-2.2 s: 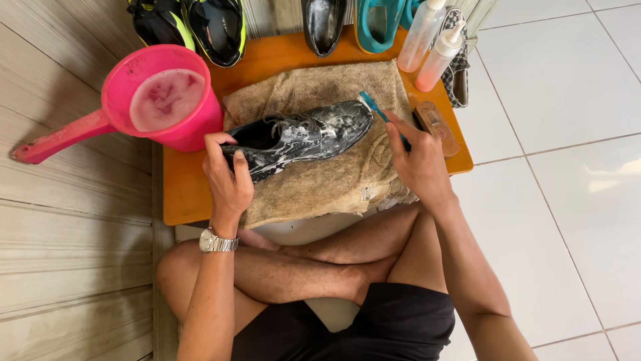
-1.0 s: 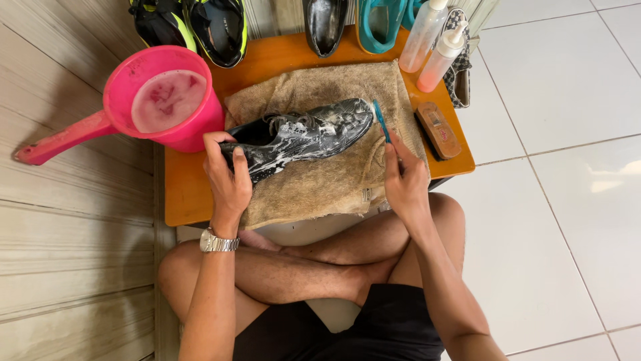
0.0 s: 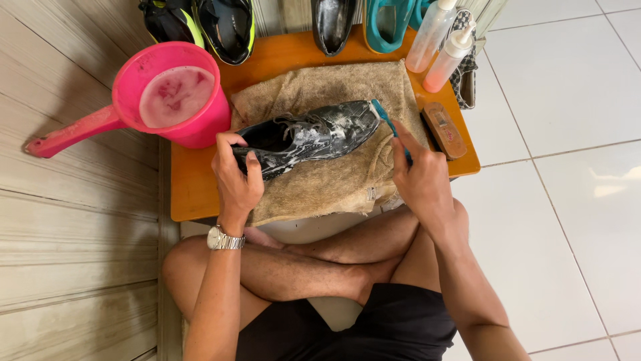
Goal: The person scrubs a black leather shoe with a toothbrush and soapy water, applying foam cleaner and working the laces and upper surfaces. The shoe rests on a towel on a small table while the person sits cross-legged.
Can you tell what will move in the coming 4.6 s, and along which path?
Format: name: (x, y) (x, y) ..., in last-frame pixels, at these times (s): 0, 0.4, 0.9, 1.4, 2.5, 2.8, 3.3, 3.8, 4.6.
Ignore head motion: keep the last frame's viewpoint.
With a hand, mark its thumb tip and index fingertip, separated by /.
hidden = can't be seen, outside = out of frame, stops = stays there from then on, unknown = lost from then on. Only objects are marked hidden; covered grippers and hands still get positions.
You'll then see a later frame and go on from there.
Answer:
blue toothbrush: (392, 127) (362, 146) (360, 142) (367, 114) (388, 126) (397, 126) (395, 124) (386, 134) (363, 138)
left hand: (246, 152)/(242, 148) (247, 153)/(242, 150) (248, 153)/(242, 148) (249, 153)/(243, 149) (246, 149)/(241, 146) (241, 146)/(240, 138) (240, 143)/(239, 134) (236, 136)/(237, 129) (233, 139)/(237, 131)
right hand: (397, 143)/(391, 129) (372, 156)/(362, 148) (371, 150)/(357, 145) (374, 122)/(367, 113) (398, 138)/(389, 128) (403, 140)/(400, 138) (404, 138)/(395, 127) (391, 145)/(382, 131) (368, 154)/(358, 133)

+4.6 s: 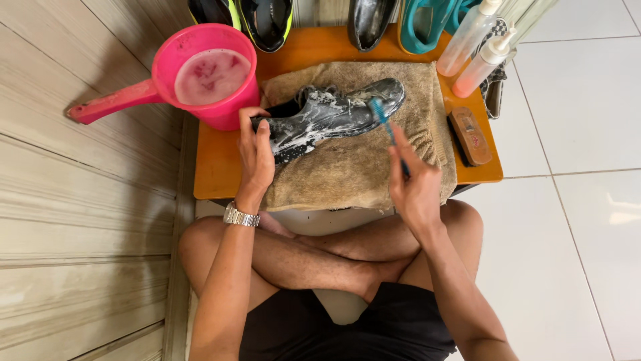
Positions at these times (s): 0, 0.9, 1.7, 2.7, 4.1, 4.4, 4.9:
black leather lace-up shoe: (329, 117) (327, 116) (330, 125) (338, 129) (356, 125) (355, 120) (344, 110)
blue toothbrush: (391, 134) (390, 141) (412, 132) (401, 136) (404, 167) (375, 170) (339, 164)
left hand: (262, 123)/(266, 117) (259, 120)/(265, 115) (269, 133)/(271, 126) (282, 140)/(281, 133) (346, 99)/(363, 98) (336, 120)/(333, 91) (303, 167)/(281, 131)
right hand: (394, 150)/(386, 129) (392, 155)/(389, 136) (418, 145)/(409, 132) (399, 145)/(392, 132) (412, 182)/(408, 163) (383, 185)/(380, 170) (343, 179)/(337, 166)

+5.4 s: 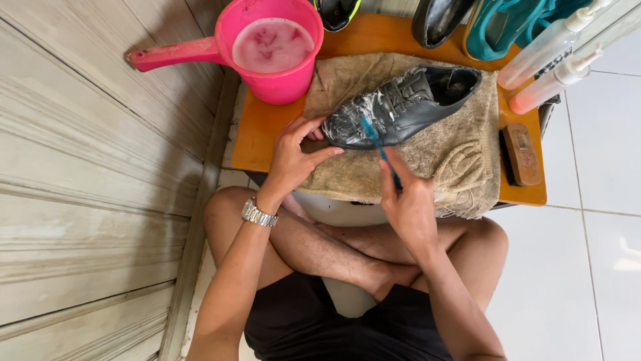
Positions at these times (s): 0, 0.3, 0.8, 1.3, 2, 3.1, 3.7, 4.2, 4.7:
blue toothbrush: (381, 150) (360, 151) (349, 149) (357, 152) (353, 81) (373, 98) (398, 145) (366, 134) (350, 150)
left hand: (339, 154)/(328, 121) (339, 155)/(328, 121) (340, 154)/(329, 121) (340, 154)/(329, 115) (308, 140)/(324, 119) stops
right hand: (385, 165)/(379, 148) (364, 167)/(358, 152) (358, 161)/(355, 150) (365, 165)/(361, 151) (357, 96)/(356, 89) (375, 108)/(367, 99) (402, 163)/(392, 137) (372, 149)/(363, 142) (364, 159)/(357, 156)

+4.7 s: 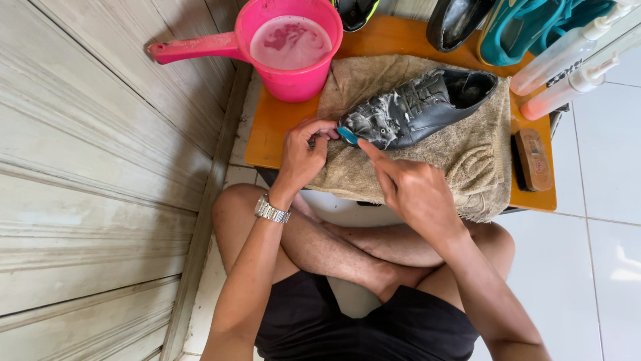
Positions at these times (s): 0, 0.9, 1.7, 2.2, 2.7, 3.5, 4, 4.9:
blue toothbrush: (366, 149) (401, 161) (392, 165) (366, 167) (399, 124) (405, 123) (408, 127) (448, 157)
left hand: (321, 137)/(340, 130) (319, 141)/(339, 117) (321, 142)/(342, 113) (320, 141)/(342, 112) (321, 142)/(341, 114) (321, 143)/(341, 115) (320, 144)/(341, 115) (370, 145)/(354, 100)
right hand: (379, 159)/(372, 156) (405, 179)/(396, 154) (389, 189)/(397, 159) (366, 191)/(365, 161) (404, 146)/(400, 122) (412, 147)/(408, 120) (416, 150)/(410, 125) (454, 176)/(449, 145)

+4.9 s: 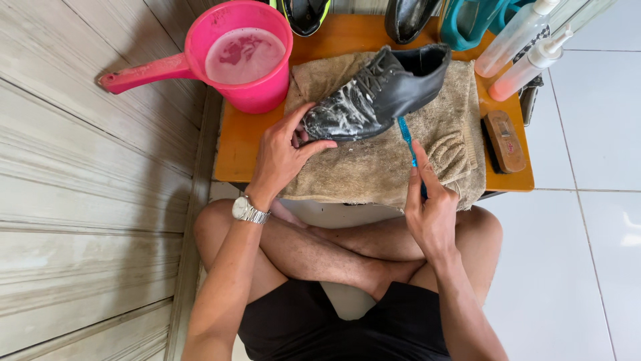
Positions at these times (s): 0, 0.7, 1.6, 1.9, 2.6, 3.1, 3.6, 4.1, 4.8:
black leather lace-up shoe: (381, 94) (376, 84) (372, 79) (374, 80) (376, 78) (374, 77) (375, 78) (374, 78) (376, 84)
blue toothbrush: (412, 150) (356, 137) (379, 138) (345, 128) (331, 122) (364, 128) (371, 128) (398, 134) (387, 137)
left hand: (336, 146)/(315, 103) (330, 130)/(311, 98) (325, 122)/(309, 99) (325, 122)/(309, 97) (322, 122)/(309, 97) (323, 121)/(308, 98) (321, 120)/(308, 98) (322, 120)/(309, 98) (329, 130)/(313, 99)
right hand: (419, 168)/(410, 138) (364, 162)/(361, 132) (383, 152)/(372, 129) (357, 143)/(343, 132) (341, 130)/(340, 130) (371, 151)/(364, 131) (373, 151)/(370, 128) (398, 137)/(394, 150) (393, 148)/(384, 133)

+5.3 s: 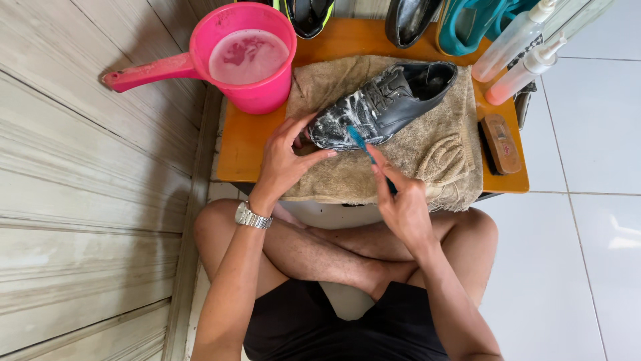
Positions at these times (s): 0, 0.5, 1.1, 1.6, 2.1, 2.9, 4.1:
blue toothbrush: (370, 155) (360, 138) (383, 154) (373, 147) (347, 125) (350, 119) (381, 150)
right hand: (378, 170)/(364, 151) (364, 152)/(351, 137) (383, 166)/(374, 158) (389, 150)/(378, 132) (356, 135)/(342, 126) (357, 130)/(345, 121) (388, 163)/(372, 146)

